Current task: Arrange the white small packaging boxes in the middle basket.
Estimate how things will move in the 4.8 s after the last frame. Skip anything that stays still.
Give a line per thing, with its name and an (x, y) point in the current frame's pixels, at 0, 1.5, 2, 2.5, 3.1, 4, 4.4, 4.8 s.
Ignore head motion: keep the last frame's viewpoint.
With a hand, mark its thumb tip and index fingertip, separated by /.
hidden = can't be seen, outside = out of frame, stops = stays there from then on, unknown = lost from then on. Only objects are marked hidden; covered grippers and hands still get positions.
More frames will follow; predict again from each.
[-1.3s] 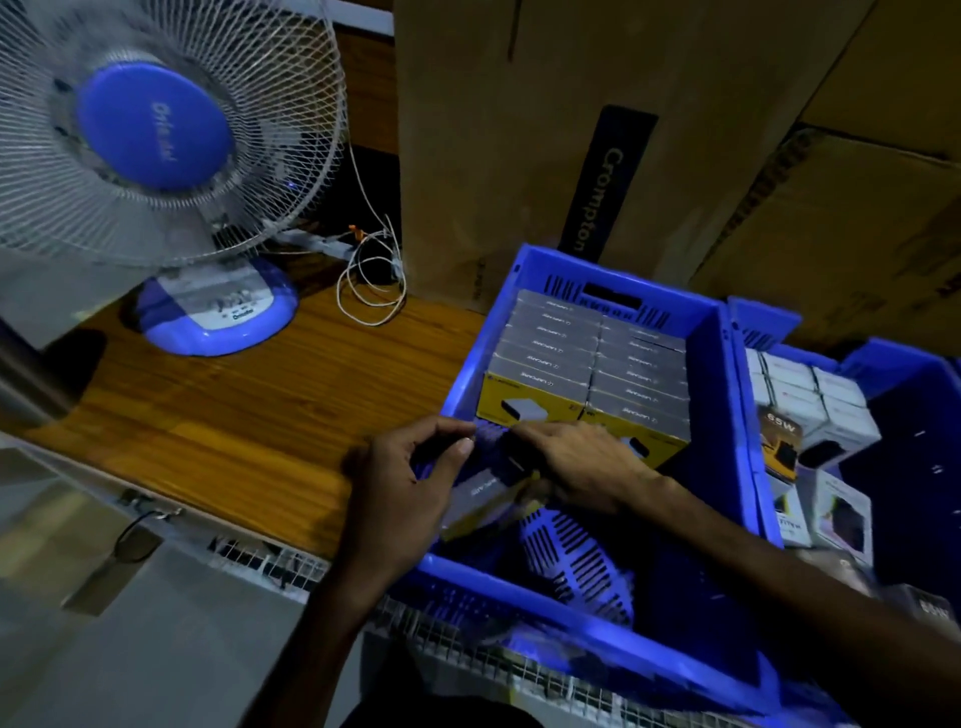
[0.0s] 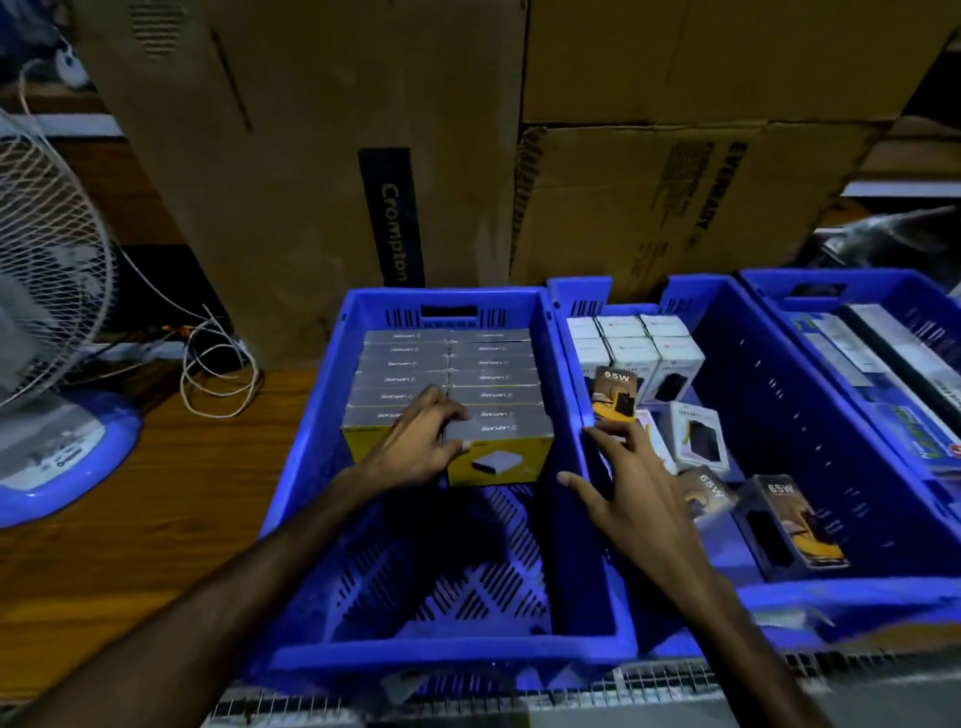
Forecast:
small white and brown Halley box: (614, 395) (614, 395) hidden hidden (656, 450) (633, 454) (639, 464) (682, 419)
small white and brown Halley box: (706, 498) (682, 511) (698, 545) stops
small white and brown Halley box: (698, 438) (698, 438) (698, 440) (723, 506) (764, 549) stops
left hand: (468, 447)/(463, 419) (612, 422)/(611, 412) (648, 394)/(640, 374) (654, 421)/(636, 393) (715, 506)/(717, 463) (653, 441)/(673, 419) (649, 444)/(666, 414) (637, 426)/(666, 402)
right hand: (564, 472)/(587, 430) (732, 489)/(712, 461) (694, 429)/(679, 411) (705, 489)/(656, 421) (666, 477)/(641, 455) (653, 496)/(608, 416) (652, 480)/(608, 431) (684, 422)/(672, 385)

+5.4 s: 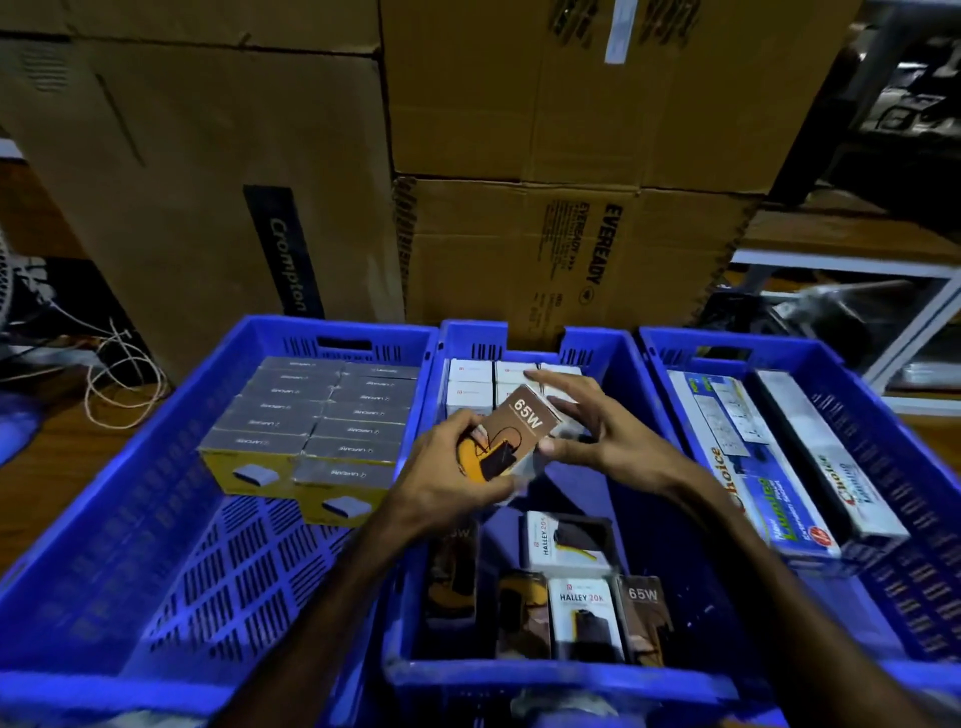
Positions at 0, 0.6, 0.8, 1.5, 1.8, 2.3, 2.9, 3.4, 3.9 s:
small white and brown Halley box: (510, 437) (522, 414) (515, 421) (485, 439) (468, 431) (468, 436) stops
left hand: (523, 478)/(492, 438) (524, 469)/(492, 408) (530, 474)/(482, 395) (455, 461)/(456, 406) (441, 454)/(449, 403) (443, 450)/(457, 414) (453, 453)/(468, 426) (457, 459)/(475, 443) (459, 457)/(476, 446)
right hand: (536, 445)/(528, 377) (527, 411)/(540, 366) (529, 428)/(521, 372) (499, 468)/(495, 413) (481, 448)/(483, 400) (481, 453)/(490, 428) (583, 426)/(593, 419) (560, 442)/(564, 423) (573, 428)/(573, 405)

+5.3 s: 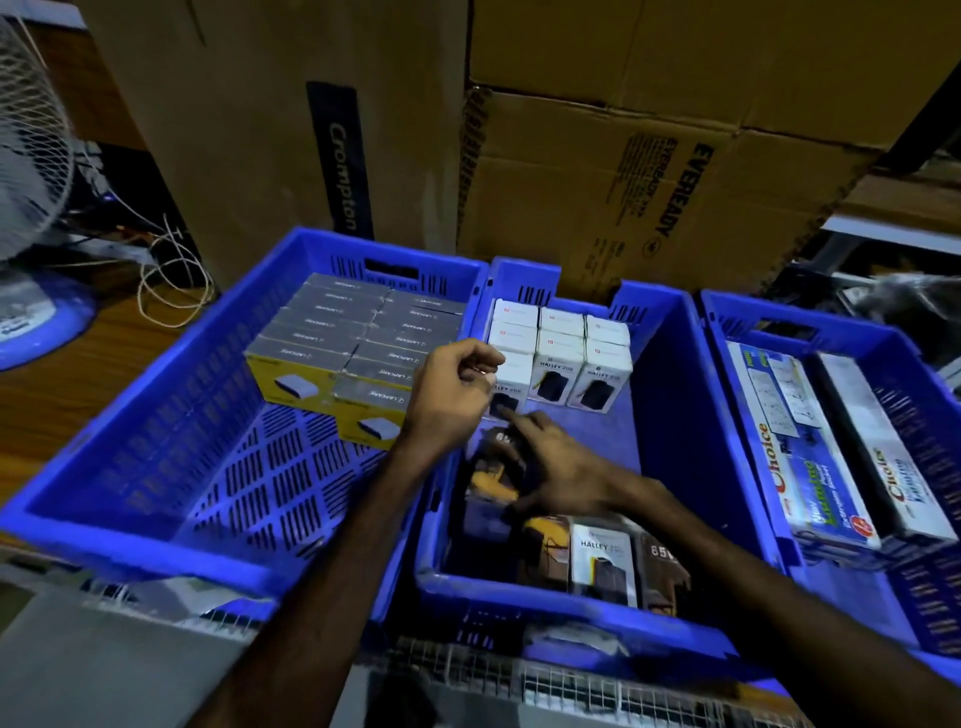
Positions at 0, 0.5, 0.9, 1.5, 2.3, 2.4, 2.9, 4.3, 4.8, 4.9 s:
small white and brown Halley box: (494, 483) (558, 378) (544, 373) (578, 407) (555, 390) (554, 392) (563, 399) stops
small white and brown Halley box: (608, 480) (608, 480) (608, 480) (608, 480) (608, 480) (608, 480) (611, 488) (679, 414) (628, 396) (624, 398)
left hand: (481, 377)/(499, 365) (535, 356)/(538, 360) (525, 399)/(522, 342) (551, 437)/(545, 338) (527, 393)/(519, 353) (528, 394)/(520, 355) (532, 410)/(532, 382) (628, 429)/(638, 374) (607, 404)/(592, 353) (605, 403)/(589, 356)
right hand: (507, 511)/(502, 399) (575, 438)/(606, 330) (587, 434)/(612, 329) (603, 402)/(605, 368) (581, 402)/(589, 385) (583, 409)/(588, 396) (614, 503)/(591, 456) (707, 463)/(720, 437) (709, 473)/(716, 452) (710, 474)/(716, 452)

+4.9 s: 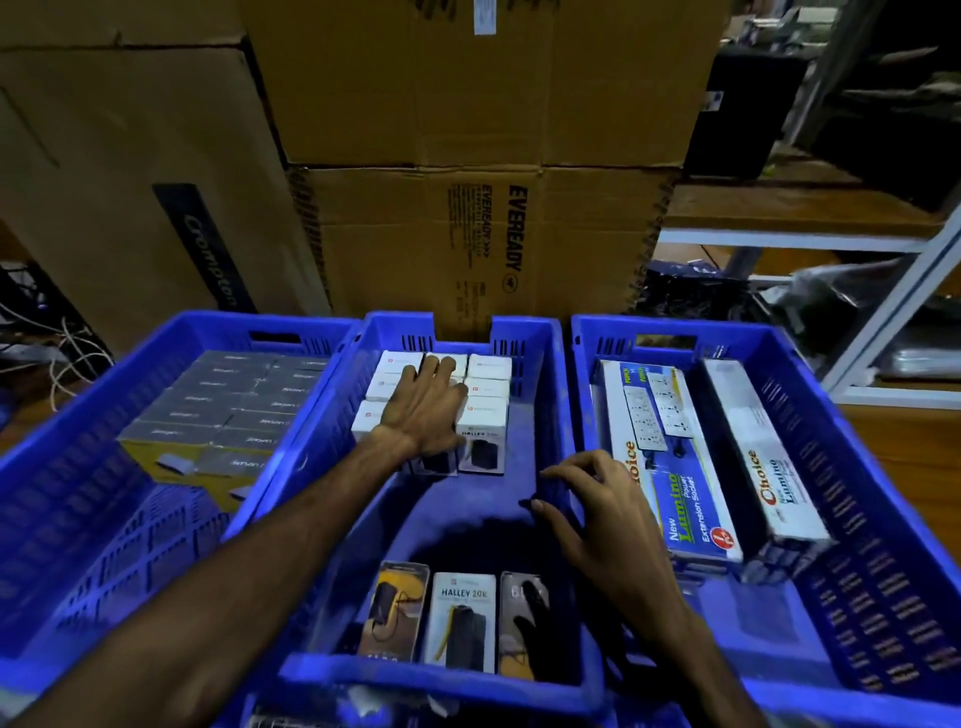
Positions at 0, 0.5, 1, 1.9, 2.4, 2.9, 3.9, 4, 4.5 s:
small white and brown Halley box: (393, 611) (393, 611) (400, 616) (388, 435) (366, 437) (344, 457) (344, 449) (354, 460) (354, 460)
left hand: (471, 441)/(456, 396) (468, 450)/(466, 390) (439, 581)/(395, 547) (348, 499)/(381, 449) (359, 526)/(372, 468) (298, 483)/(291, 447) (323, 506)/(333, 490) (355, 525)/(365, 502) (458, 619)/(465, 575)
right hand: (537, 504)/(546, 479) (551, 508)/(555, 487) (536, 483)/(540, 464) (438, 455)/(466, 413) (401, 406)/(425, 378) (371, 457)/(386, 405) (388, 485)/(386, 463) (406, 505)/(412, 488) (498, 538)/(498, 526)

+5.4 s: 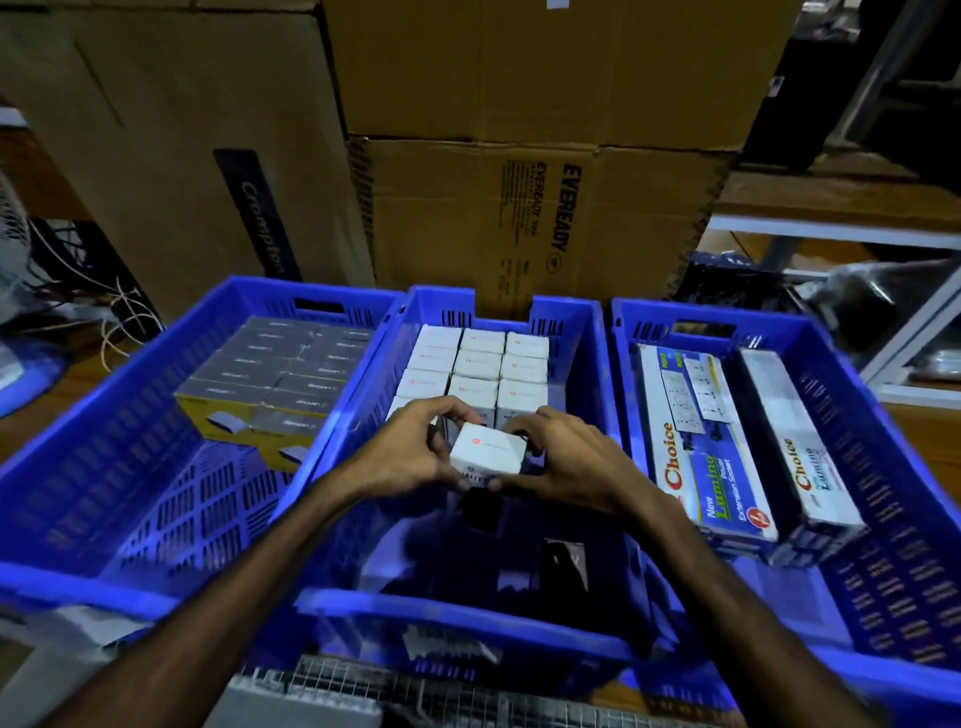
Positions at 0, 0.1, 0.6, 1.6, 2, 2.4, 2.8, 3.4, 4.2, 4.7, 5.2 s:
small white and brown Halley box: (488, 456) (484, 446) (470, 437) stops
small white and brown Halley box: (565, 578) (565, 578) (565, 578) (565, 578) (565, 579) (554, 574) (543, 569) (490, 475) (514, 436) stops
left hand: (465, 495)/(475, 430) (460, 488)/(470, 424) (425, 445)/(430, 396) (490, 509)/(507, 458) (525, 596)/(552, 559) unknown
right hand: (490, 488)/(502, 433) (491, 472)/(501, 421) (479, 447)/(490, 404) (534, 461)/(534, 442) (574, 463)/(565, 452) (576, 461)/(568, 449) (570, 460)/(563, 450) (501, 464)/(516, 415) (530, 417)/(546, 399) (528, 439)/(552, 408) (522, 459)/(548, 431)

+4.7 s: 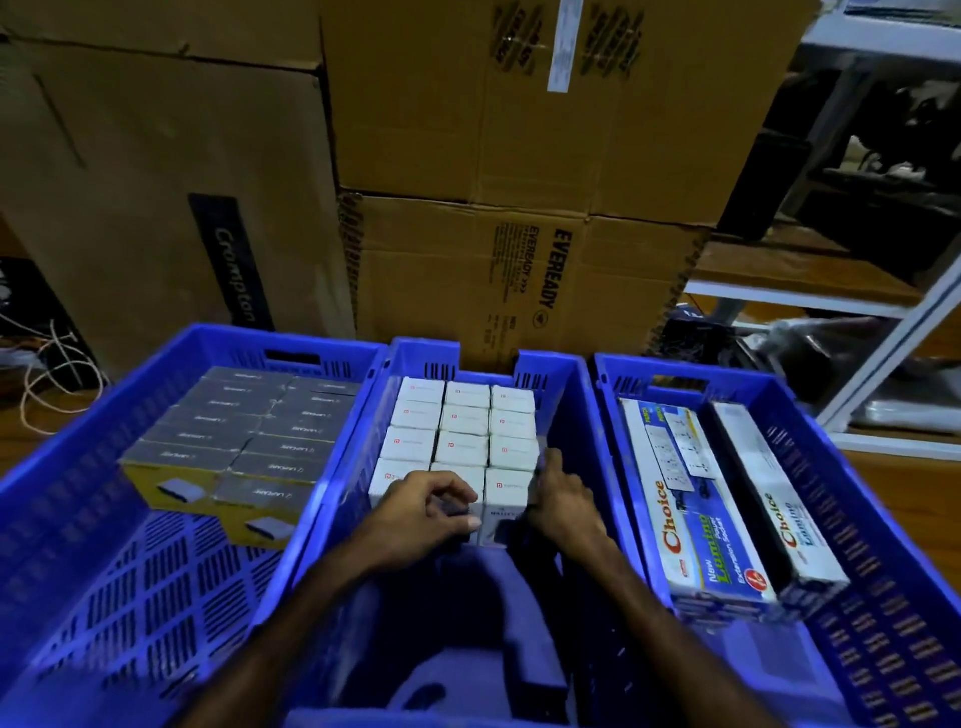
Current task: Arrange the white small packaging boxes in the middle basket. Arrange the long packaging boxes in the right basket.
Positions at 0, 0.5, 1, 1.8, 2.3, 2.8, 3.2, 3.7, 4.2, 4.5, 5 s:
long Choice extension socket box: (695, 500) (695, 500) (695, 500) (684, 490) (682, 471) (678, 491) (679, 495) (666, 477) (666, 483) (670, 487) (696, 484)
long Choice extension socket box: (775, 498) (775, 498) (775, 498) (775, 498) (775, 498) (775, 498) (775, 498) (764, 487) (764, 485) (764, 482) (792, 486)
left hand: (477, 526)/(471, 508) (467, 572)/(474, 544) (504, 583)/(493, 531) (709, 558)/(711, 569) (677, 519)/(721, 516) (710, 534)/(690, 502) (783, 508)/(721, 494) (739, 502)/(687, 473) (745, 512)/(688, 478) (749, 513)/(692, 483) (782, 497)/(723, 472)
right hand: (524, 504)/(546, 469) (515, 523)/(537, 490) (523, 508)/(559, 468) (722, 572)/(742, 533) (664, 523)/(698, 466) (725, 526)/(717, 480) (759, 479)/(734, 491) (781, 559)/(770, 531) (792, 545)/(784, 523) (769, 571)/(773, 503) (822, 593)/(824, 539)

